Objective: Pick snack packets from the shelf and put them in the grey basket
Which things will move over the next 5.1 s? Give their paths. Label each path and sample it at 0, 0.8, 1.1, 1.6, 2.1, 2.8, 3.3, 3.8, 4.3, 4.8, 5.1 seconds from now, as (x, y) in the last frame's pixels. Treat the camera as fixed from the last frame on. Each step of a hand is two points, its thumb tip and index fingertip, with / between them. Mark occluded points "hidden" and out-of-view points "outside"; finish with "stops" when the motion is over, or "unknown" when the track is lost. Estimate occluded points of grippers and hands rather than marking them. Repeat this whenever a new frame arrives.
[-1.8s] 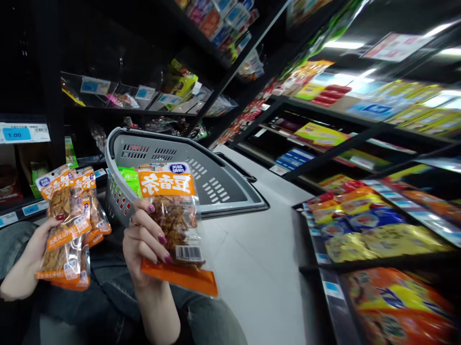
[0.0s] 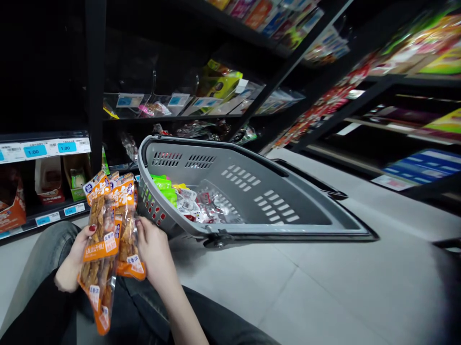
bunch of orange snack packets: (105, 240) (114, 248) (116, 255) (119, 262) (107, 238) (104, 230) (104, 229) (104, 235) (105, 241) (110, 240) (110, 240)
orange snack packet: hidden (107, 209) (111, 206) (117, 200) (136, 209) (228, 267) (228, 281) (176, 270) (142, 227) (135, 224) hidden
left hand: (99, 231)/(114, 222) (116, 227)/(112, 221) (114, 237)/(114, 217) (119, 251)/(122, 219) (108, 238)/(110, 217) (103, 237)/(102, 217) (106, 240)/(104, 217) unknown
right hand: (139, 220)/(128, 226) (111, 210)/(118, 205) (119, 203)/(119, 202) (120, 200)/(121, 195) (138, 219)/(143, 208) (231, 238)/(192, 241) (233, 250)/(200, 238) (209, 249)/(202, 253) (150, 222)/(151, 226) (138, 222)/(133, 220) (147, 227)/(139, 214)

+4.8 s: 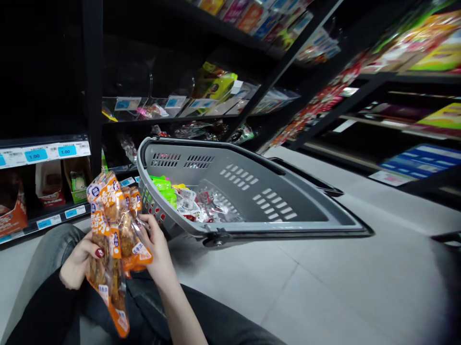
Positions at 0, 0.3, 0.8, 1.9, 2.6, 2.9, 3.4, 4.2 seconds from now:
bunch of orange snack packets: (112, 241) (112, 242) (111, 223) (98, 221) (111, 229) (108, 232) (98, 216) (108, 229)
orange snack packet: hidden hidden hidden (121, 234) (128, 215) (116, 218) (131, 213) (226, 231)
left hand: (102, 257)/(115, 230) (99, 254)/(116, 226) (109, 234)/(108, 220) (99, 217)/(104, 211) (114, 227)/(121, 221) (117, 236)/(122, 225) (106, 229)/(108, 220) (101, 231)/(104, 214)
right hand: (138, 223)/(133, 221) (147, 227)/(139, 215) (112, 254)/(123, 238) (145, 239)/(134, 236) (146, 225)/(141, 213) (137, 228)/(132, 213) (153, 228)/(148, 225) (190, 238)/(191, 238)

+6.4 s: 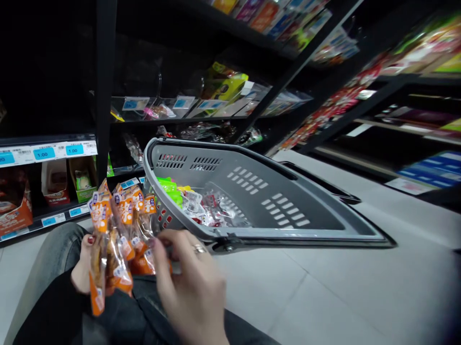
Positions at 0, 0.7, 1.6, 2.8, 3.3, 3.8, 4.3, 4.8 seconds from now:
bunch of orange snack packets: (117, 240) (112, 228) (112, 231) hidden hidden (115, 236) (110, 226) (111, 223)
orange snack packet: hidden (160, 232) (219, 263) (220, 261) (147, 229) (141, 233) hidden hidden
left hand: (99, 237)/(107, 231) (110, 224)/(112, 219) (109, 226)/(114, 218) unknown
right hand: (152, 236)/(152, 244) (171, 223)/(167, 213) (200, 238)/(171, 235) (237, 262)/(242, 240) (156, 229)/(153, 214) (149, 224)/(141, 223) (107, 237)/(120, 237) (156, 228)/(157, 224)

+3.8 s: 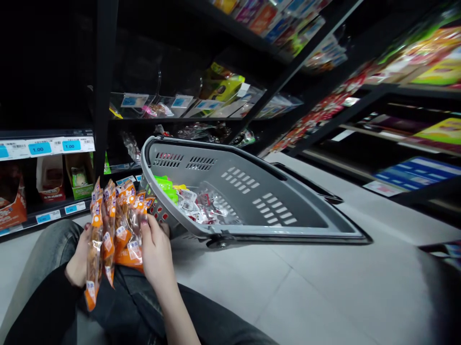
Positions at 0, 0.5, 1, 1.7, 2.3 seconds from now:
bunch of orange snack packets: (112, 233) (107, 222) (107, 219) (107, 220) (109, 223)
orange snack packet: hidden hidden (146, 225) (155, 231) (164, 230)
right hand: (145, 220)/(137, 219) (104, 233)/(117, 233) (153, 225)/(154, 221) (168, 223)/(166, 222) (181, 229)/(175, 219)

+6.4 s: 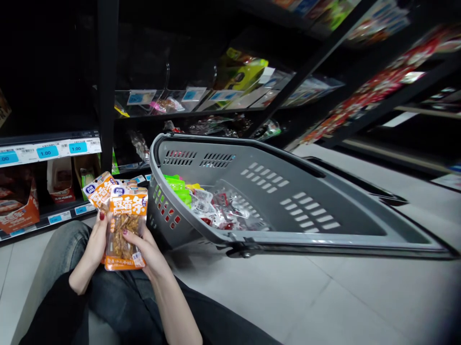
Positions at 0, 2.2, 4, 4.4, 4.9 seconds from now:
bunch of orange snack packets: (112, 211) (100, 215) (103, 218) (108, 222) (108, 224)
orange snack packet: (126, 230) (138, 239) (160, 269) (181, 266) (194, 273)
left hand: (107, 212)/(118, 211) (107, 214)/(85, 194) (110, 217)/(89, 193) (111, 217)/(90, 194) (110, 221)/(92, 193)
right hand: (124, 230)/(127, 212) (145, 238)/(145, 220) (176, 250)/(178, 251) (193, 246)/(187, 246) (223, 247)/(202, 250)

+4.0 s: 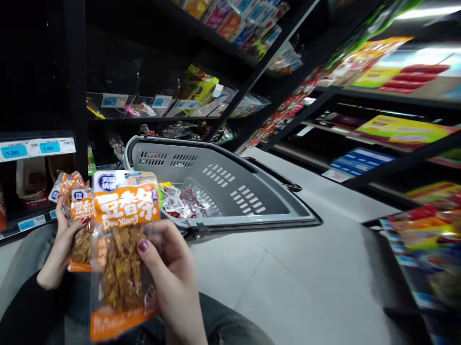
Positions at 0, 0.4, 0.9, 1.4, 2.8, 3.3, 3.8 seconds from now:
bunch of orange snack packets: (78, 218) (84, 222) (83, 223) (84, 228) (73, 205) (80, 201) hidden
orange snack packet: (125, 254) (143, 249) (154, 254) (120, 220) hidden hidden hidden
orange snack packet: hidden hidden hidden hidden (94, 239) (91, 248) (91, 239)
left hand: (85, 216)/(63, 194) (86, 216)/(64, 195) (85, 220)/(66, 194) (80, 233)/(70, 197) (64, 211)/(58, 202) (76, 212)/(62, 205) unknown
right hand: (139, 235)/(142, 237) (152, 231)/(149, 232) (174, 229)/(161, 234) (126, 218)/(122, 214) (98, 234)/(92, 233) (96, 240)/(89, 235) (98, 232)/(92, 225)

